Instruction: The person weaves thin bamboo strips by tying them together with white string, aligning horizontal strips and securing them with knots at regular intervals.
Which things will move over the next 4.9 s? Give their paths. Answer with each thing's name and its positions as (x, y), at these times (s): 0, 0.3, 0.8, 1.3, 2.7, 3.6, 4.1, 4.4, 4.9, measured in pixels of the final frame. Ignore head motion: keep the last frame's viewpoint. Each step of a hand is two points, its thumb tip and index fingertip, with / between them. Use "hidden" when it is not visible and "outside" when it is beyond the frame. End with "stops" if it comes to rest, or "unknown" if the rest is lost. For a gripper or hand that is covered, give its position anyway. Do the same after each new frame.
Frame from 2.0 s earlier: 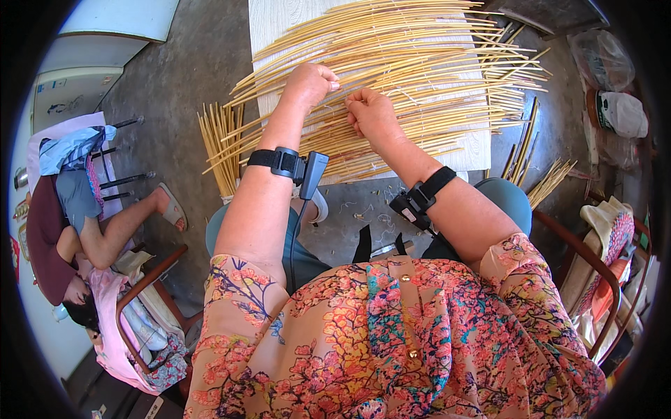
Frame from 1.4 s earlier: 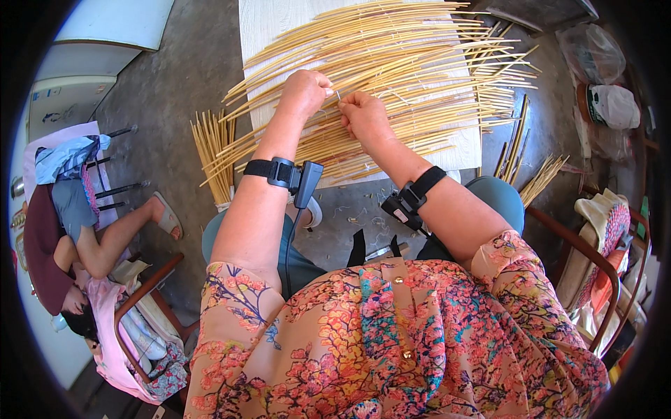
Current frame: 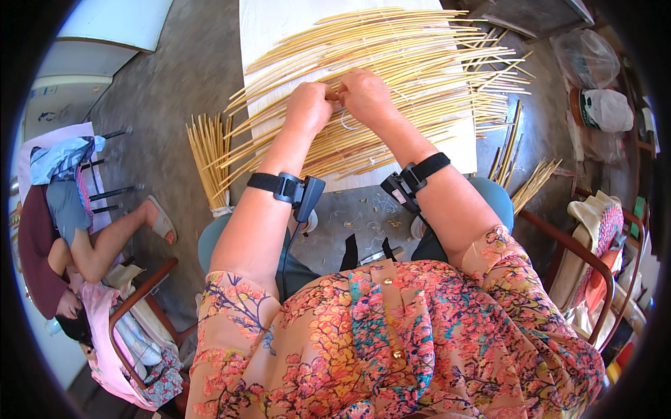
white string: (344, 118) (344, 106) (402, 67) (384, 59) (333, 79) (346, 73) (347, 82) (357, 79) (382, 73)
left hand: (339, 103)/(334, 98) (340, 108)/(335, 102) (342, 108)/(337, 104) (333, 84)/(332, 85) (324, 83)/(324, 86) (327, 90)/(324, 82) (337, 94)/(335, 90) stops
right hand: (341, 95)/(344, 90) (348, 69)/(352, 68) (483, 2)/(475, 8) (463, 20)/(453, 18) (342, 81)/(342, 78) (366, 50)/(364, 53) (365, 54)/(364, 56) (388, 50)/(386, 52) (449, 48)/(441, 48)

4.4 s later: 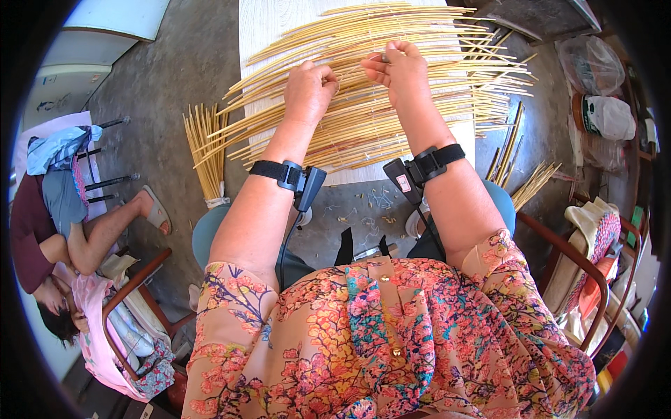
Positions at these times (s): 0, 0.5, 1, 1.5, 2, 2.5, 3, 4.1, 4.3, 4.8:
white string: (354, 71) (380, 66) (384, 63) (382, 58) (426, 80) (381, 86) (372, 75) (339, 91) stops
right hand: (388, 43)/(385, 45) (451, 44)/(443, 44) (459, 28)/(452, 26) (448, 11)/(443, 15) (443, 37)/(439, 39) (407, 46)/(403, 50) (378, 68)/(378, 72) (348, 102)/(346, 102) stops

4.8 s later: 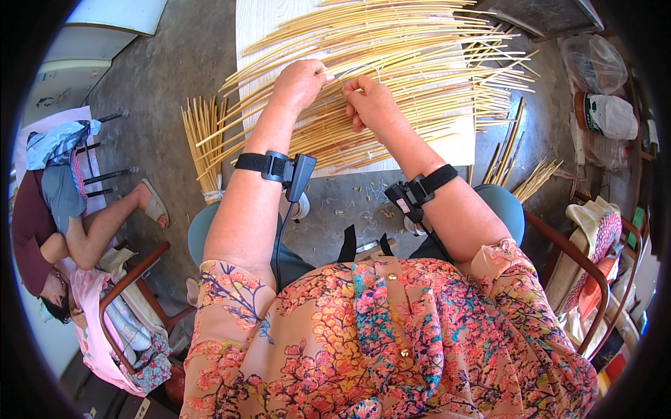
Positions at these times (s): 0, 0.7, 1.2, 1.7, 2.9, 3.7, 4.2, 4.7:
white string: (339, 81) (337, 81) (339, 81) (341, 82) (342, 83) (346, 85) (349, 82) (351, 100)
left hand: (330, 77)/(320, 80) (332, 75)/(319, 80) (334, 75)/(324, 78) (336, 76)/(329, 76) (333, 73)/(333, 72) (336, 76)/(337, 73) (343, 79)/(343, 77) (344, 76)/(340, 74)
right hand: (345, 93)/(344, 93) (344, 92)/(344, 93) (346, 88)/(345, 91) (347, 87)/(345, 91) (348, 88)/(347, 91) (350, 89)/(348, 93) (355, 77)/(352, 88) (351, 68)/(351, 65)

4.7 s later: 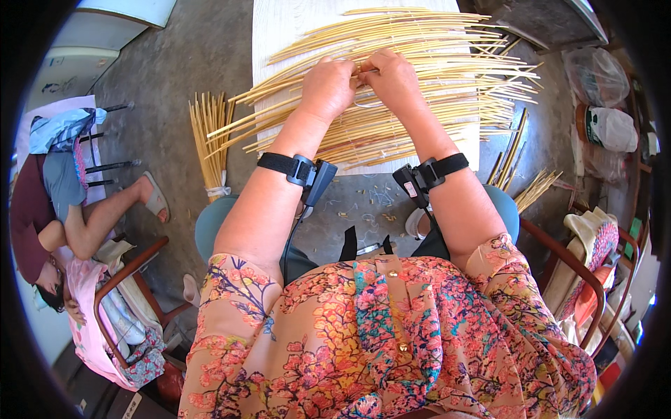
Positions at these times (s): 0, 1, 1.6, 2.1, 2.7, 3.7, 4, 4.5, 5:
white string: (363, 103) (413, 49) (409, 48) (363, 66) (350, 70) (364, 70) (369, 62) (372, 66) (375, 69)
left hand: (358, 79)/(354, 77) (348, 75)/(360, 72) (363, 66)/(355, 75) (349, 75)/(345, 80) (340, 68)/(341, 73) (351, 80)/(347, 85) (349, 73)/(342, 70) (354, 75)/(352, 71) (357, 80)/(354, 76)
right hand: (365, 72)/(364, 69) (493, 4)/(487, 7) (453, 10)/(449, 14) (380, 58)/(382, 59) (363, 73)/(362, 71) (399, 48)/(396, 50) (403, 50)/(400, 52) stops

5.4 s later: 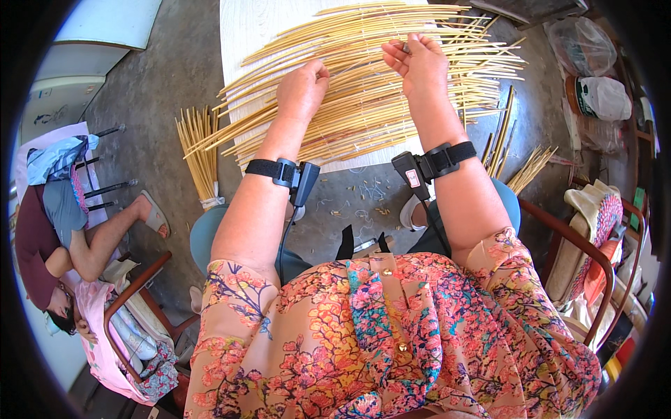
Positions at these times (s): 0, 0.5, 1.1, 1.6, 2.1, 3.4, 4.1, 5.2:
white string: (361, 63) (374, 57) (371, 56) (349, 70) (348, 69) (348, 95) (341, 94) (339, 99)
left hand: (326, 78)/(323, 76) (325, 79)/(322, 77) (326, 80)/(324, 78) (323, 78)/(323, 76) (322, 74)/(321, 69) (334, 99)/(323, 87) (319, 72)/(327, 66) (322, 80)/(319, 73)
right hand: (410, 35)/(407, 37) (441, 21)/(435, 23) (428, 7)/(419, 11) (386, 42)/(382, 49) (372, 107)/(368, 106) (373, 112)/(369, 111) (380, 118)/(372, 115) (376, 104)/(366, 96)

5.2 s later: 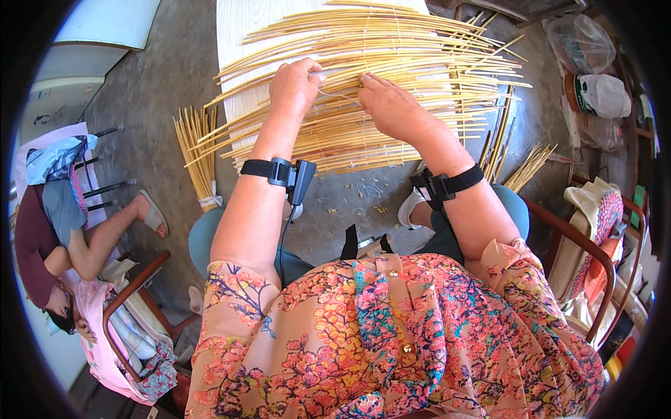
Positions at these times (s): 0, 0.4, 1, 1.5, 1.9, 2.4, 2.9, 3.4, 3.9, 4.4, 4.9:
white string: (338, 96) (339, 100) (338, 101) (336, 101) (334, 104) (326, 98) stops
right hand: (374, 101)/(364, 94) (374, 109)/(372, 106) (371, 108)/(362, 96) (364, 104)/(363, 100) (363, 102)/(362, 97) (339, 89)/(340, 93) (337, 94)/(336, 95) (335, 96)/(334, 99) (333, 98)/(334, 100) (335, 96)/(334, 99) (338, 94)/(338, 96)

